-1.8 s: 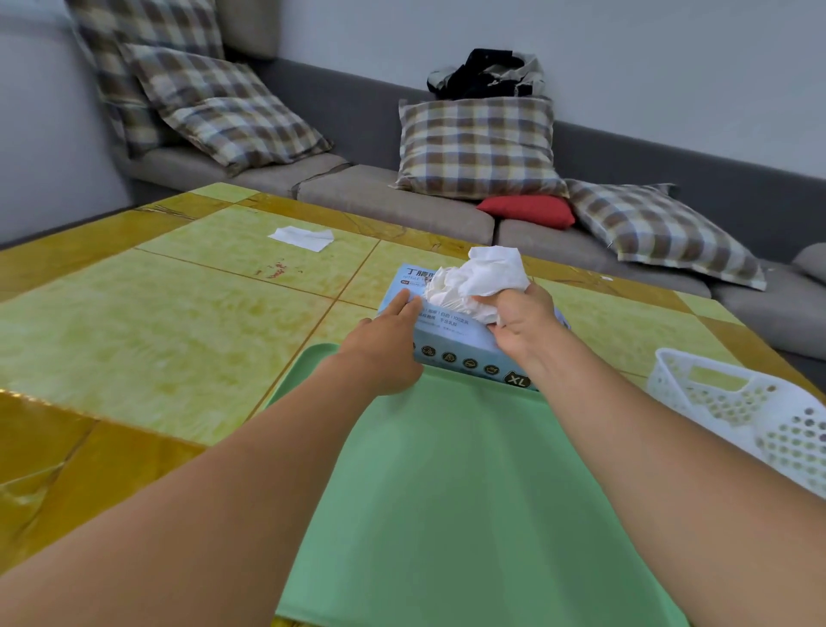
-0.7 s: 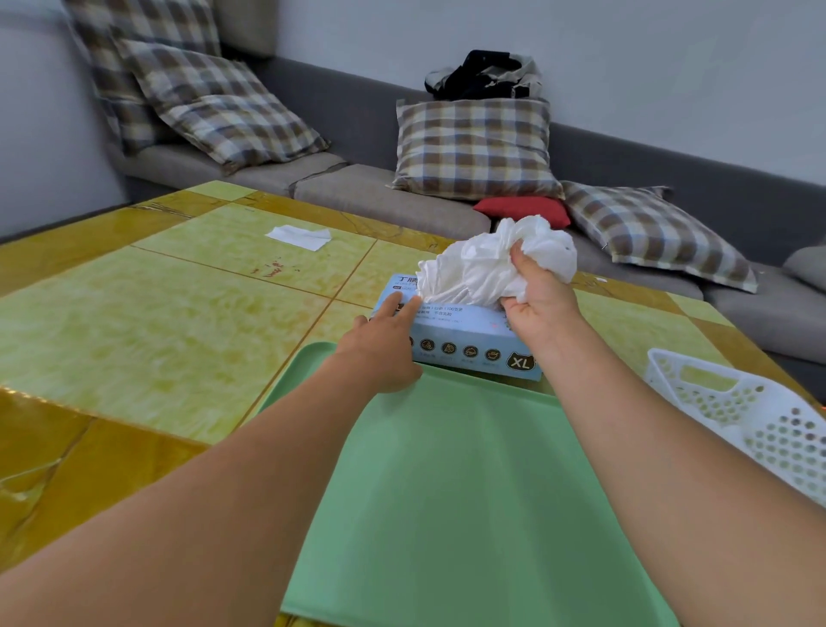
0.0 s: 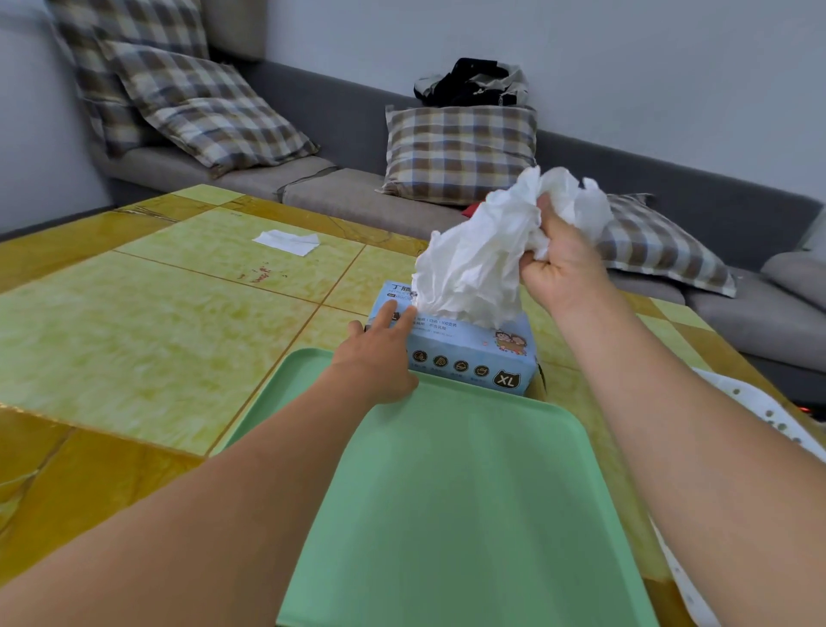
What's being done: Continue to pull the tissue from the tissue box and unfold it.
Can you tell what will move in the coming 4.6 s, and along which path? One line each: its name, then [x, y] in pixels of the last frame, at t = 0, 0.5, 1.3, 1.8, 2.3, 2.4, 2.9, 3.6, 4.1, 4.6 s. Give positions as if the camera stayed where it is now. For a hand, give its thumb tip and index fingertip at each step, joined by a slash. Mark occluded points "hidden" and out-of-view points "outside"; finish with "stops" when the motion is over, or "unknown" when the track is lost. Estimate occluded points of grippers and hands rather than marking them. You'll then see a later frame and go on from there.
crumpled bunch of white gloves: [501, 248] [609, 41] [326, 425] [301, 438] [311, 436] [308, 437] [273, 444] [294, 444] [315, 456] [315, 445]
white disposable glove: hidden hidden hidden hidden hidden hidden hidden [415, 384] [512, 419] [572, 419]
crumpled white glove: hidden [461, 312] [461, 312] [457, 335] [458, 296] [448, 288] [472, 295] stops
left hand: [410, 378]/[410, 305] [416, 378]/[411, 306] [362, 336]/[362, 373] [308, 399]/[320, 386] [322, 396]/[319, 397] [322, 394]/[314, 391] [322, 423]/[310, 419] [329, 386]/[301, 381] [338, 392]/[315, 413] [333, 337]/[298, 354]
right hand: [533, 194]/[526, 198] outside/[659, 23] [317, 372]/[307, 366] [453, 380]/[487, 352] [487, 294]/[480, 287] [480, 285]/[466, 277] [334, 455]/[322, 439] [429, 314]/[434, 330] [549, 303]/[523, 311] [572, 320]/[563, 328]

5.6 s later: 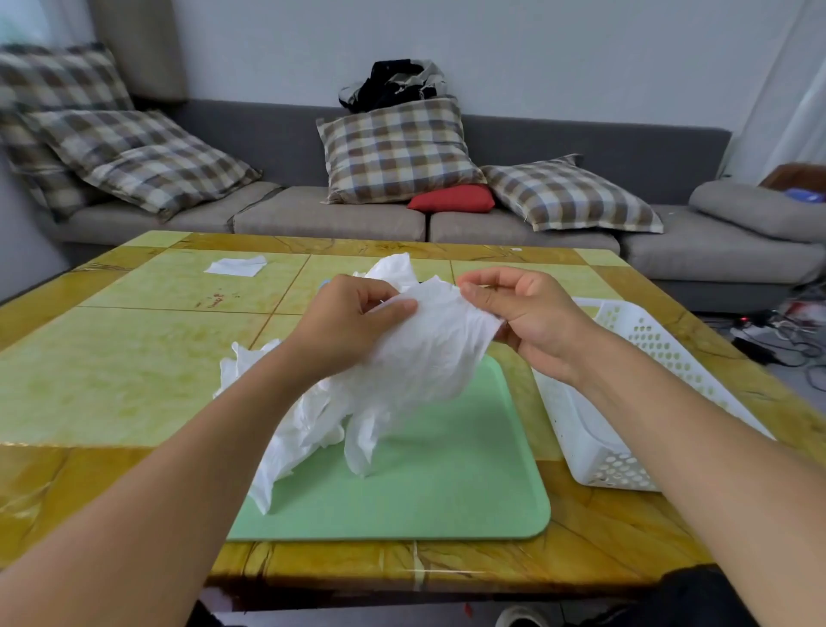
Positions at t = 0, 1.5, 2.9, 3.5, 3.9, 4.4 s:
crumpled bunch of white gloves: [284, 433] [284, 433] [284, 433] [284, 433] [284, 433] [251, 441]
white disposable glove: [413, 356] [444, 337] [441, 467] [438, 456] [435, 462] [435, 462]
left hand: [415, 301]/[406, 327] [408, 261]/[428, 279] [426, 448]/[426, 438] [424, 478]/[399, 408] [317, 314]/[302, 300] [291, 398]/[283, 348]
right hand: [461, 292]/[457, 286] [463, 300]/[439, 288] [431, 436]/[427, 425] [473, 424]/[475, 394] [331, 373]/[326, 332] [340, 331]/[334, 343]

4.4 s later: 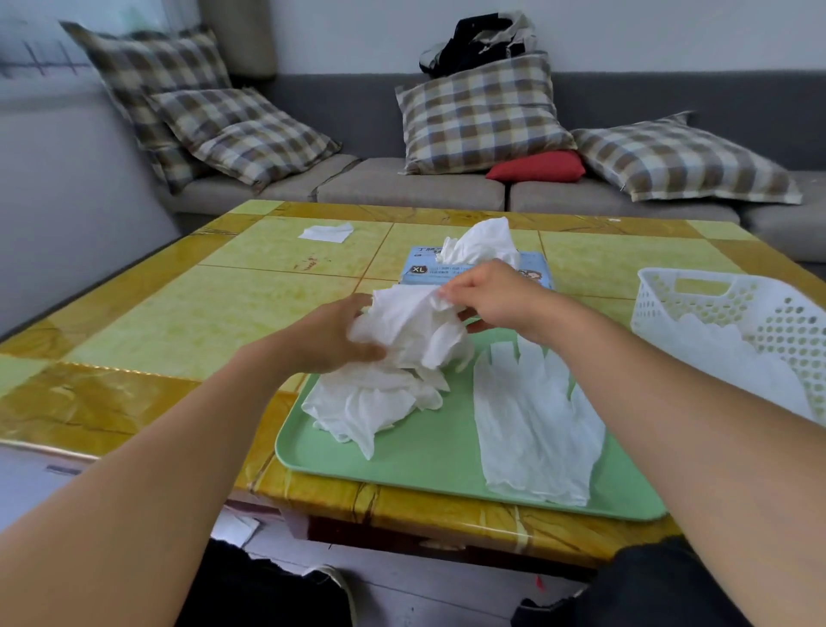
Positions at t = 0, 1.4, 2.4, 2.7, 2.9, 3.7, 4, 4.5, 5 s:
crumpled bunch of white gloves: [368, 388] [438, 377] stops
white disposable glove: [419, 323] [550, 269] [537, 288] [548, 303] [557, 321] [563, 254] [533, 367] [523, 408] [533, 418]
left hand: [388, 355]/[380, 308] [529, 276]/[519, 224] [493, 278]/[534, 217] [534, 259]/[530, 228] [571, 275]/[568, 291] [555, 226]/[558, 222] [510, 395]/[509, 387] [468, 364]/[474, 341] [443, 316]/[455, 287]
right hand: [439, 292]/[433, 305] [542, 259]/[518, 263] [605, 242]/[573, 247] [571, 250]/[548, 256] [584, 251]/[550, 268] [590, 249]/[582, 246] [550, 397]/[541, 393] [580, 476]/[563, 466] [504, 365]/[504, 332]

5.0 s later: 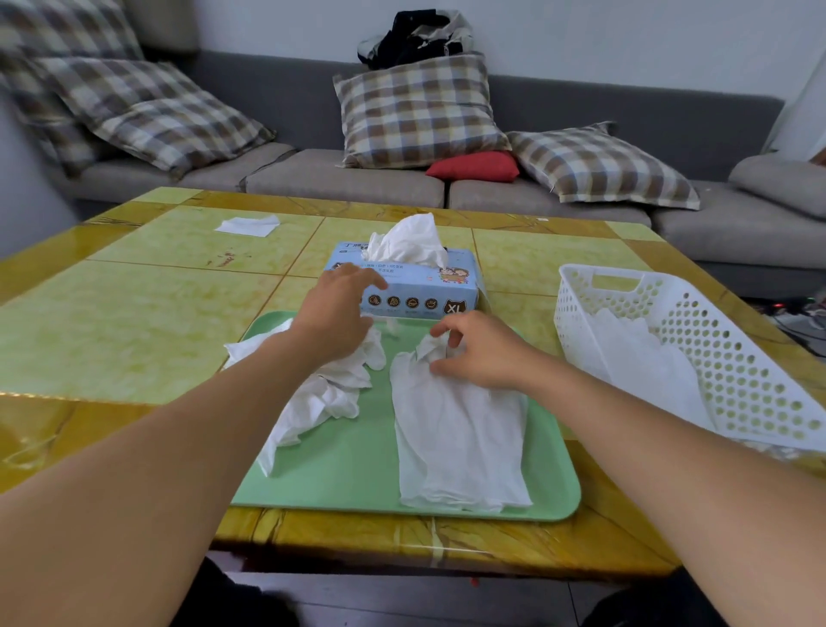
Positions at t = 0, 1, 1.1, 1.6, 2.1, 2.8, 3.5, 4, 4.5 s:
white disposable glove: [458, 420] [458, 405] [458, 408] [459, 410] [457, 412] [454, 402] [436, 413] [452, 420] [453, 416]
left hand: [367, 317]/[380, 286] [426, 332]/[422, 330] [430, 335]/[425, 332] [398, 351]/[419, 333] [426, 358]/[424, 352] [394, 344]/[378, 345] [410, 393]/[399, 407] [425, 410]/[385, 408] [409, 418]/[393, 391]
right hand: [428, 368]/[430, 332] [487, 331]/[484, 334] [491, 332]/[487, 333] [465, 351]/[466, 345] [432, 347]/[450, 317] [514, 346]/[511, 342] [438, 431]/[449, 428] [411, 375]/[426, 378] [421, 347]/[426, 346]

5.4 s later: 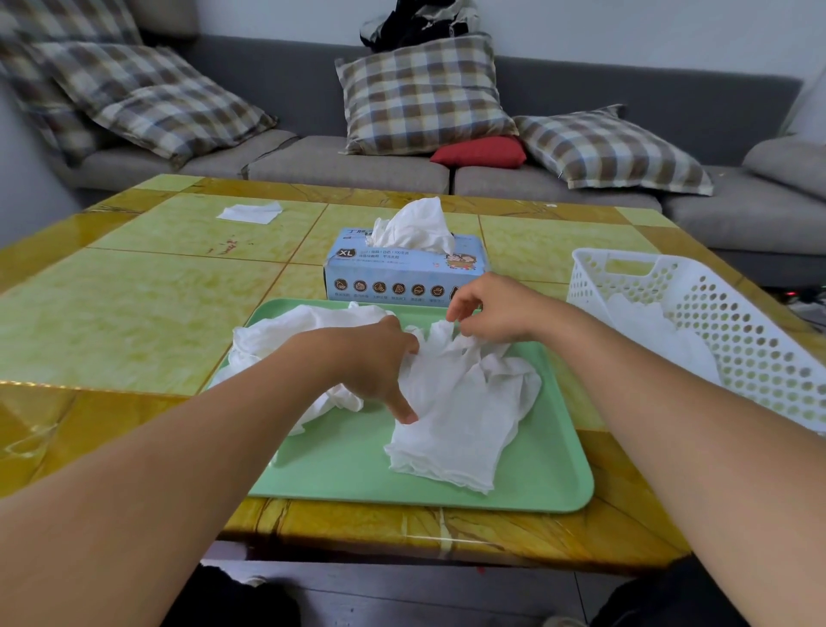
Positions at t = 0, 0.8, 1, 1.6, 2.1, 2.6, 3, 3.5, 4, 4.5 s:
white disposable glove: [461, 401] [458, 398] [462, 395] [462, 398] [461, 394] [460, 389] [456, 396] [451, 388] [462, 353] [546, 291]
left hand: [415, 425]/[418, 348] [451, 364]/[437, 351] [467, 372]/[437, 353] [468, 381]/[437, 349] [433, 392]/[435, 359] [437, 417]/[431, 358] [438, 412]/[429, 383] [438, 447]/[435, 365] [477, 398]/[470, 340] [614, 153]/[615, 168]
right hand: [462, 328]/[448, 322] [466, 307]/[505, 307] [467, 335]/[491, 322] [498, 377]/[491, 361] [502, 341]/[498, 334] [507, 371]/[537, 359] [532, 379]/[555, 369] [491, 497]/[461, 459] [499, 336]/[494, 339] [641, 221]/[577, 217]

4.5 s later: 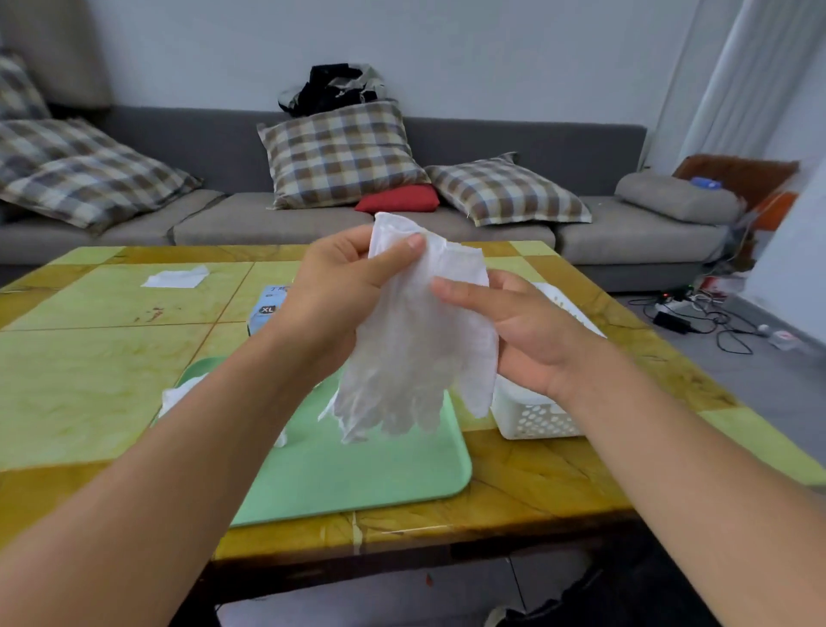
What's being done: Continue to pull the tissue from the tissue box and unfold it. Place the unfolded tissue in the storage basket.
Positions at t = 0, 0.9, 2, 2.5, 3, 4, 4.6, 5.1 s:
crumpled bunch of white gloves: [187, 394] [187, 394] [187, 394] [187, 394] [224, 434] [217, 431] [222, 422] [226, 433]
white disposable glove: [416, 330] [530, 246] [526, 383] [539, 348] stops
white disposable glove: hidden hidden hidden hidden hidden [292, 374] [339, 326] [324, 326]
left hand: [418, 243]/[427, 249] [544, 160]/[531, 177] [514, 416]/[510, 368] [304, 336]/[312, 323] [247, 440]/[248, 374] [250, 393]/[243, 344] [218, 363]/[214, 367] [293, 281]/[306, 324]
right hand: [438, 285]/[413, 280] [569, 176]/[562, 174] [544, 421]/[508, 356] [363, 365]/[352, 349] [277, 371]/[286, 376] [292, 355]/[299, 358] [349, 300]/[343, 300] [331, 279]/[310, 293]

